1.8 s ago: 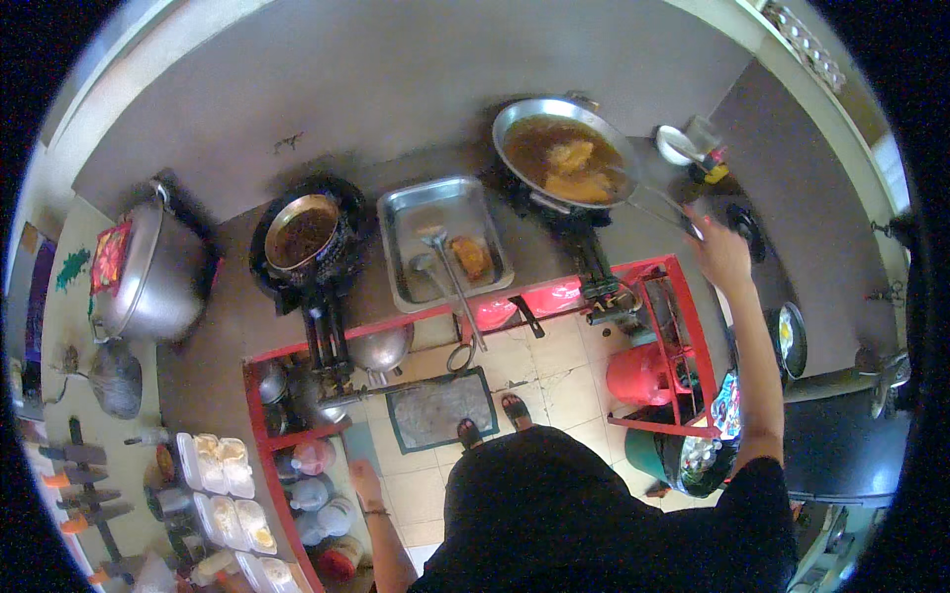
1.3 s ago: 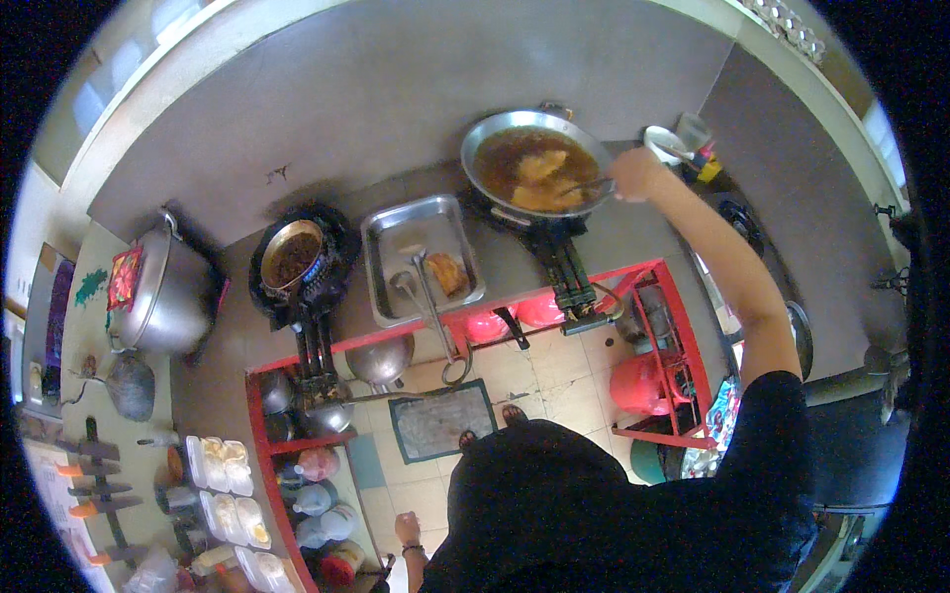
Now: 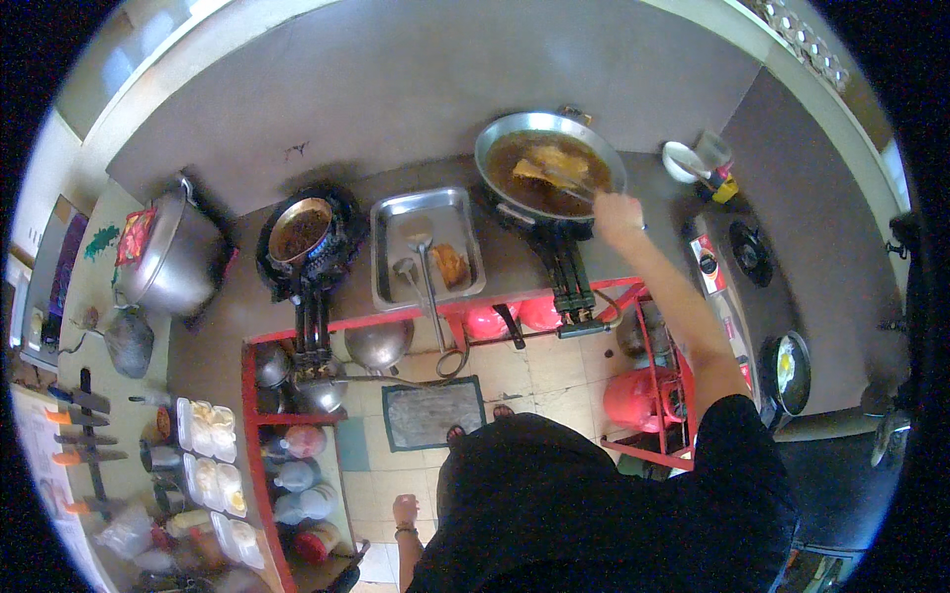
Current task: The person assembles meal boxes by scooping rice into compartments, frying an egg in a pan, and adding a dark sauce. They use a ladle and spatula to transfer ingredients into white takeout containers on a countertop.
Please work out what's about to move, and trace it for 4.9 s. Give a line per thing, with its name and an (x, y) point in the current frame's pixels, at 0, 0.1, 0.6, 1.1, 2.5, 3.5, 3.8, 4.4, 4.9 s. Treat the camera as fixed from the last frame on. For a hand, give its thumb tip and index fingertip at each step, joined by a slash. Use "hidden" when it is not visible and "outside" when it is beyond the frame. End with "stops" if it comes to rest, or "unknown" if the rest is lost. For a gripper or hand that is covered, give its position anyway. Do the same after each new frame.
metal tongs: (572, 187) (574, 178) (594, 143) (597, 146) (619, 174) (621, 182) (618, 179) (606, 173) (595, 168)
broad golden fried cutlet: (540, 169) (545, 162) (555, 143) (555, 144) (567, 162) (565, 168) (564, 161) (556, 157) (543, 153)
left hand: (411, 493)/(412, 496) (412, 491)/(413, 494) (421, 490)/(421, 493) (435, 343)/(434, 351) (300, 371)/(296, 381) (309, 368)/(305, 372) (303, 363)/(303, 372) (386, 488)/(388, 498) (448, 332)/(453, 336)
right hand: (599, 208)/(603, 205) (609, 196)/(614, 193) (634, 158)/(641, 164) (636, 164)/(643, 162) (665, 199)/(669, 192) (664, 209)/(673, 202) (659, 210)/(668, 200) (650, 206)/(658, 194) (643, 202)/(646, 194)

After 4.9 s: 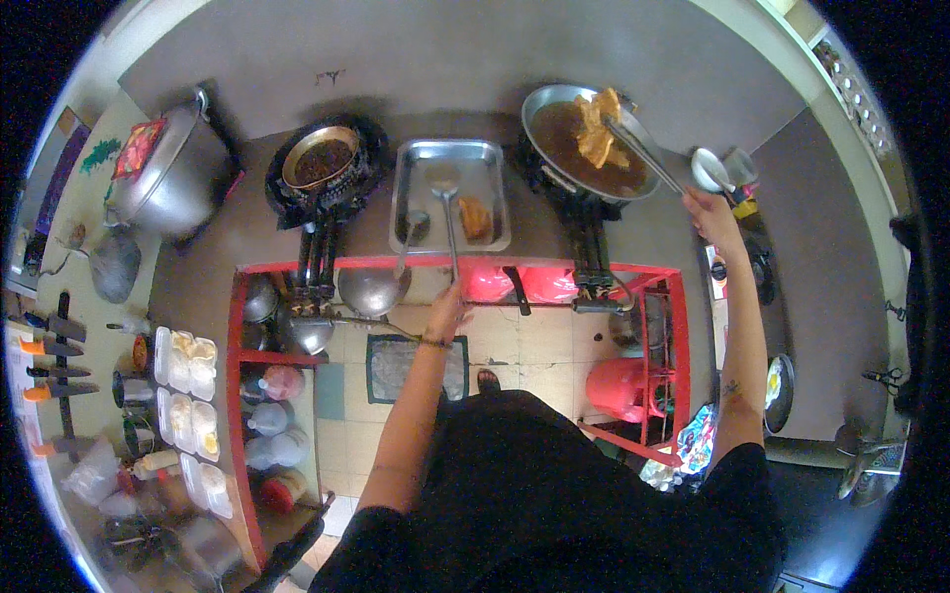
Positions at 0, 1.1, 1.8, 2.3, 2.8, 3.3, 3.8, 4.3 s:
metal tongs: (644, 154) (528, 228) (625, 169) (623, 169) (635, 150) (639, 130) (627, 149) (638, 165)
broad golden fried cutlet: (597, 127) (472, 220) stops
narrow golden fried cutlet: hidden (601, 145) (602, 144) (605, 140) (599, 129) (598, 116) (595, 127) (606, 140)
long metal spatula: (451, 237) (422, 233) stops
left hand: (460, 286)/(463, 291) (405, 280)/(407, 275) (402, 365)/(388, 354) (389, 406)/(374, 397) (396, 401)/(381, 392) (393, 435)/(382, 430) (388, 431)/(383, 429) (591, 401)/(589, 398)
right hand: (684, 197)/(685, 191) (579, 248)/(567, 226) (649, 197)/(654, 186) (637, 194)/(644, 184) (662, 175)/(667, 176) (670, 147)/(682, 165) (650, 176)/(652, 180) (651, 200)/(653, 203)

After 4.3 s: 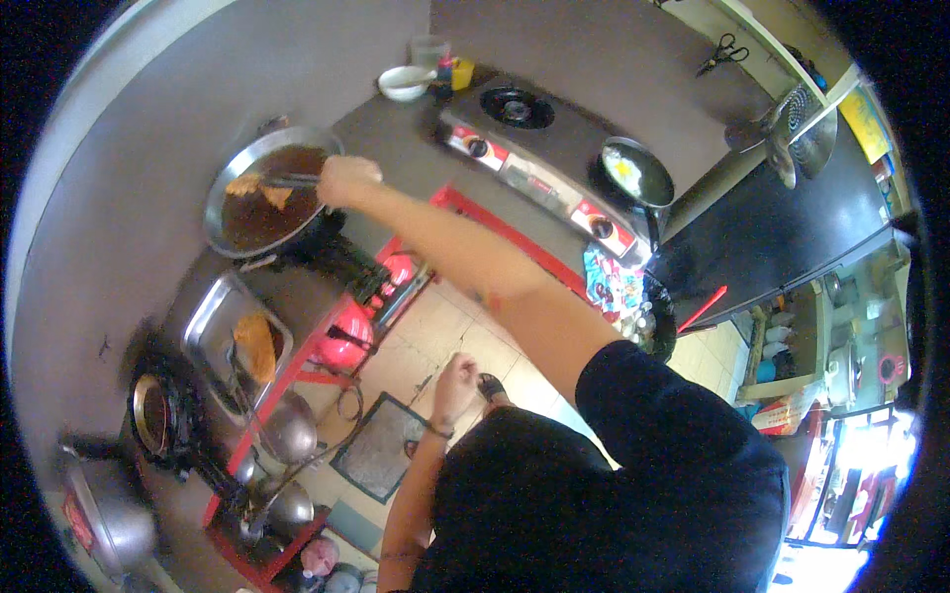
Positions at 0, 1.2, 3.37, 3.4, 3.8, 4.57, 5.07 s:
metal tongs: (291, 181) (295, 160) (261, 435) (261, 435) (263, 408) (233, 362) (223, 365)
narrow golden fried cutlet: (260, 190) (251, 186) (243, 302) stops
left hand: (475, 368)/(472, 366) (490, 380)/(474, 370) (266, 381)/(288, 385) (267, 380)/(288, 385) (301, 388)/(321, 384) (264, 409)/(273, 410) (283, 437)/(277, 424)
right hand: (327, 191)/(336, 187) (331, 163)/(338, 160) (291, 439)/(299, 438) (297, 445)/(304, 442) (302, 416)/(308, 415) (283, 394)/(276, 357) (272, 422)/(273, 415)

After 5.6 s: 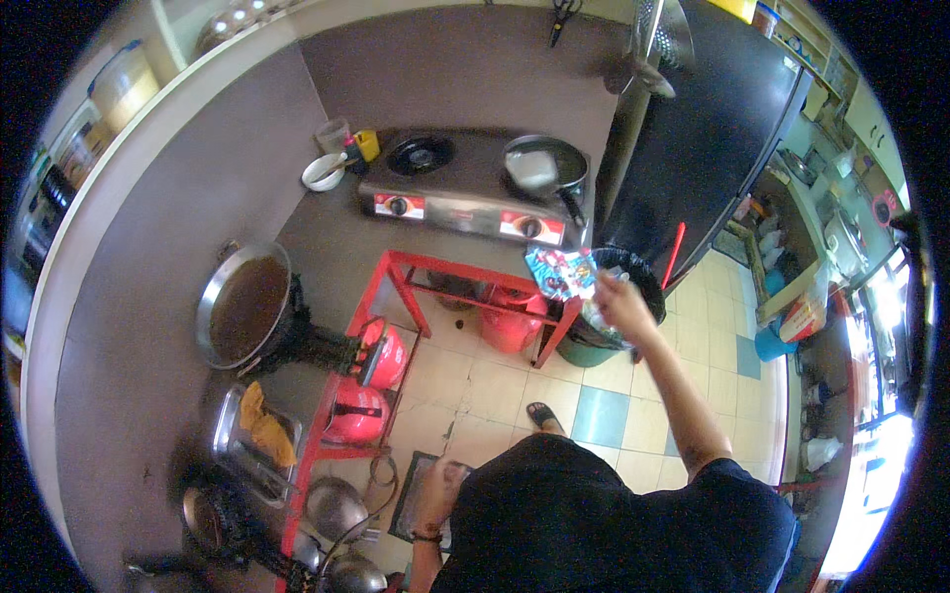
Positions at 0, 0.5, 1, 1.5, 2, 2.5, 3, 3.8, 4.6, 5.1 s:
long metal spatula: (570, 225) (591, 160) (584, 157) (592, 158) (592, 150) (580, 155) (597, 154) (584, 169) (569, 167) (586, 180)
left hand: (464, 472)/(455, 460) (496, 502)/(485, 505) (497, 491)/(498, 497) (508, 490)/(505, 493) (508, 488)/(507, 491) (509, 486)/(506, 489) (510, 484)/(505, 487) (512, 478)/(510, 480) (516, 481)/(513, 486) (497, 407)/(491, 410)
right hand: (595, 289)/(587, 284) (611, 182)/(607, 178) (626, 181)/(618, 176) (626, 180)/(618, 171) (623, 174)/(614, 165) (629, 177)/(619, 173) (632, 174)/(622, 165) (624, 177)/(612, 177) (605, 178)/(594, 178) (620, 197)/(609, 193)

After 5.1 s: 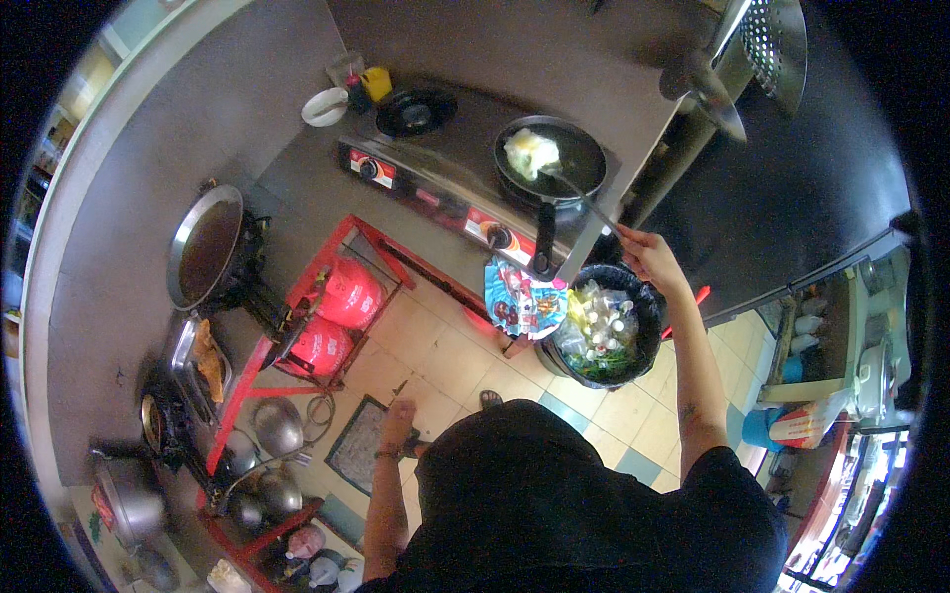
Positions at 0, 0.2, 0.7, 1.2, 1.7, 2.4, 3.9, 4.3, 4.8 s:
long metal spatula: (586, 202) (590, 203) (585, 203) (585, 198) (589, 199) (580, 195) outside outside outside
fried egg: (531, 153) (536, 154) (531, 151) (533, 146) (532, 152) (525, 162) outside outside outside
left hand: (412, 408)/(408, 407) (440, 331)/(436, 329) (496, 250)/(486, 238) (457, 329)/(443, 316) (406, 555)/(393, 555) (419, 555)/(412, 556) outside outside outside
right hand: (624, 241)/(614, 227) (631, 245)/(622, 231) (634, 257)/(625, 242) (640, 254)/(629, 238) (640, 241)/(630, 226) (625, 225)/(615, 219) outside outside outside

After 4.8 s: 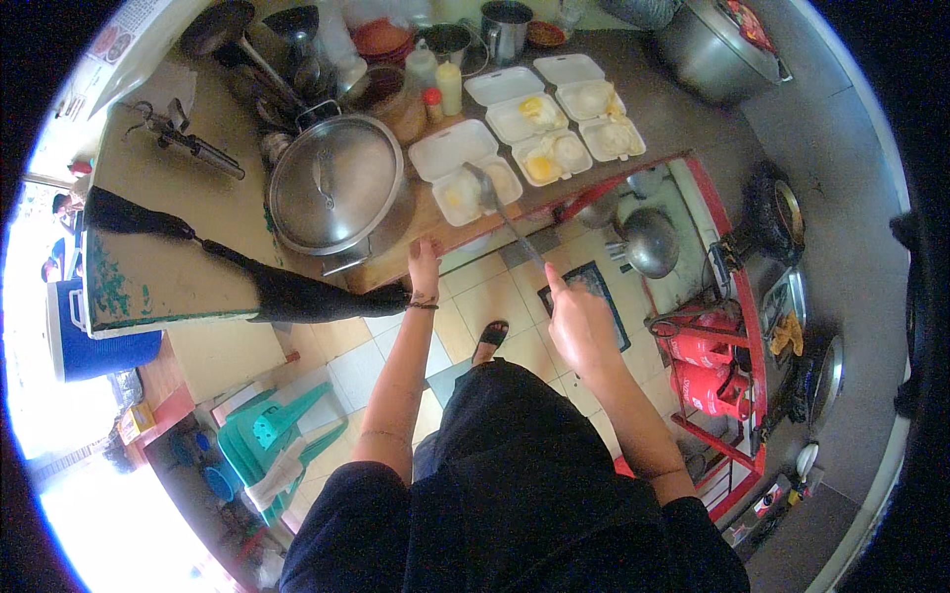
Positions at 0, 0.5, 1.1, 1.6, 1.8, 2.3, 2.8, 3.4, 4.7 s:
long metal spatula: (509, 224) (629, 216) (786, 323) (766, 302) (767, 298) (767, 298) (767, 298) hidden hidden
small black-handled pan of dark sauce: (785, 215) (785, 215) (785, 215) (785, 215) (785, 215) (785, 213) (793, 204) (675, 142) (595, 88)
metal serving spoon: hidden hidden hidden (769, 303) (769, 305) (761, 302) (810, 259) (677, 129) (582, 67)
left hand: (424, 233)/(434, 239) (424, 219)/(427, 214) (401, 236)/(387, 227) (651, 241)/(642, 235) (728, 242)/(721, 238) (774, 232)/(771, 242) (777, 234)/(768, 242) (650, 214)/(637, 228) (622, 167)/(625, 184)
right hand: (560, 305)/(555, 268) (639, 320)/(648, 290) (759, 356)/(770, 349) (751, 315)/(756, 315) (752, 317)/(754, 321) (750, 317)/(752, 319) (811, 298)/(808, 293) (717, 167)/(712, 156) (632, 75)/(622, 70)

